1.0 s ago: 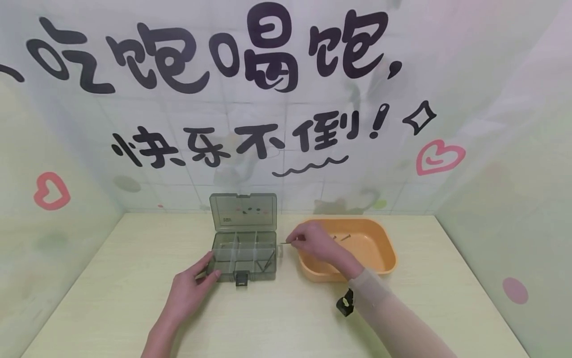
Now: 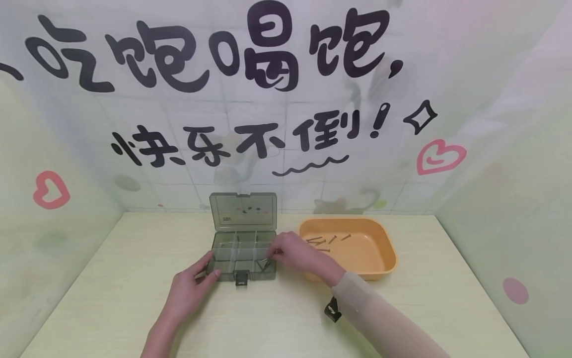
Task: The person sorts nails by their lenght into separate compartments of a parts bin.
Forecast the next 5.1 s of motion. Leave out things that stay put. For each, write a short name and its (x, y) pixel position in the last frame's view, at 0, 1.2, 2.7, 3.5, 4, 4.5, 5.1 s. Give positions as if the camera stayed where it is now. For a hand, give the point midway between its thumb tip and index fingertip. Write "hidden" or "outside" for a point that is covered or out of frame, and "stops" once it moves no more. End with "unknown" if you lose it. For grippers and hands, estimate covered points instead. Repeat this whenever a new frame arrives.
right hand: (262, 257) (273, 242) (302, 233) (306, 236) (307, 237) (309, 238) (309, 242)

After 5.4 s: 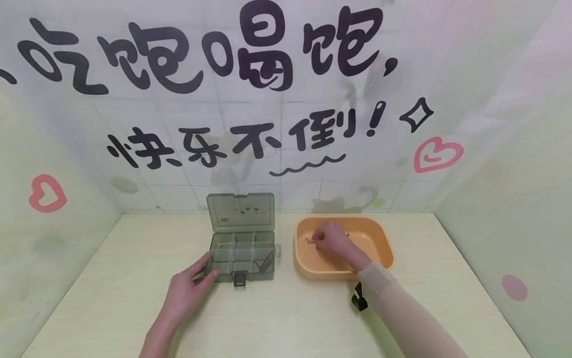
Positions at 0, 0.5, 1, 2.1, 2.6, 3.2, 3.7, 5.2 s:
long dark nail: (312, 242) (312, 240) (311, 235) (295, 233) (280, 243) (266, 260) (261, 265) hidden
right hand: (307, 242) (306, 240) (306, 238) (292, 235) (276, 244) (262, 259) (258, 263) (280, 242)

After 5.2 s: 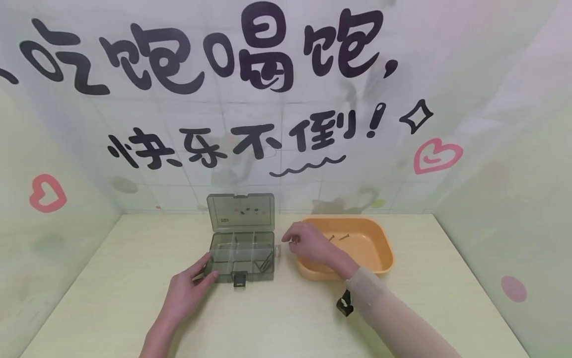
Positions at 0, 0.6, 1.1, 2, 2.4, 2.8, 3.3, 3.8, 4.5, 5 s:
short dark nail: (344, 237) (344, 237) (344, 237) (344, 237) (344, 237) (342, 239) (339, 240) (335, 237) (318, 235) (296, 237)
right hand: (280, 242) (306, 234) (325, 234) (336, 239) (337, 239) (335, 240) (331, 241) (328, 238) (311, 236) (289, 238)

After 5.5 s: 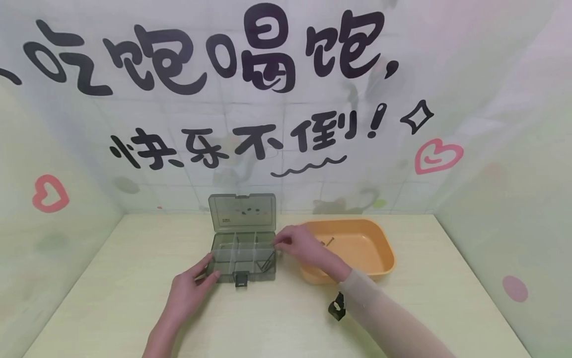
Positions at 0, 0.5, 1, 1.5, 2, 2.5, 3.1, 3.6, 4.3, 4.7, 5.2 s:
short dark nail: (273, 246) (251, 250) (244, 255) (240, 260) hidden hidden hidden hidden hidden hidden hidden
right hand: (267, 246) (246, 250) (238, 255) (233, 259) (240, 254) (271, 244) (309, 232) (324, 237) (324, 242) stops

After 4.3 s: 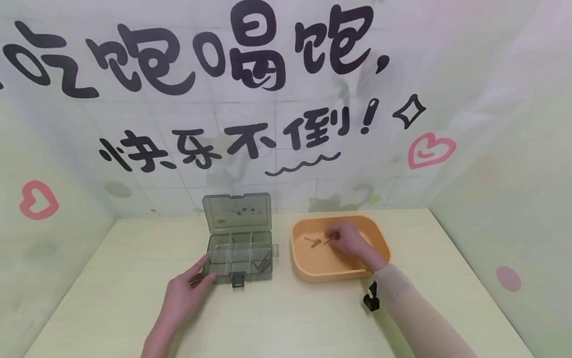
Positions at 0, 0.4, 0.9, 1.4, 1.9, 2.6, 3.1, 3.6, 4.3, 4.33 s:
short dark nail: (326, 241) (324, 240) (325, 242) (325, 242) (322, 239) (301, 239) (278, 244) (259, 249) (238, 260) (238, 260)
right hand: (320, 240) (320, 242) (321, 243) (322, 243) (318, 241) (297, 240) (275, 244) (256, 249) (233, 259) (232, 259)

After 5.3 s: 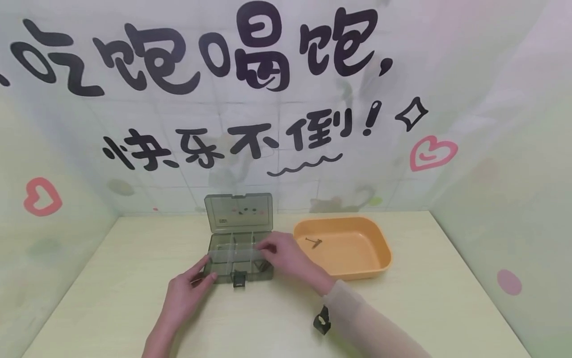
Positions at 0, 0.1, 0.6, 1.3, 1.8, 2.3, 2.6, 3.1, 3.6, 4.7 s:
right hand: (252, 250) (258, 247) (287, 234) (308, 232) (312, 236) (313, 241) (314, 242) (314, 244) (314, 245) (311, 240)

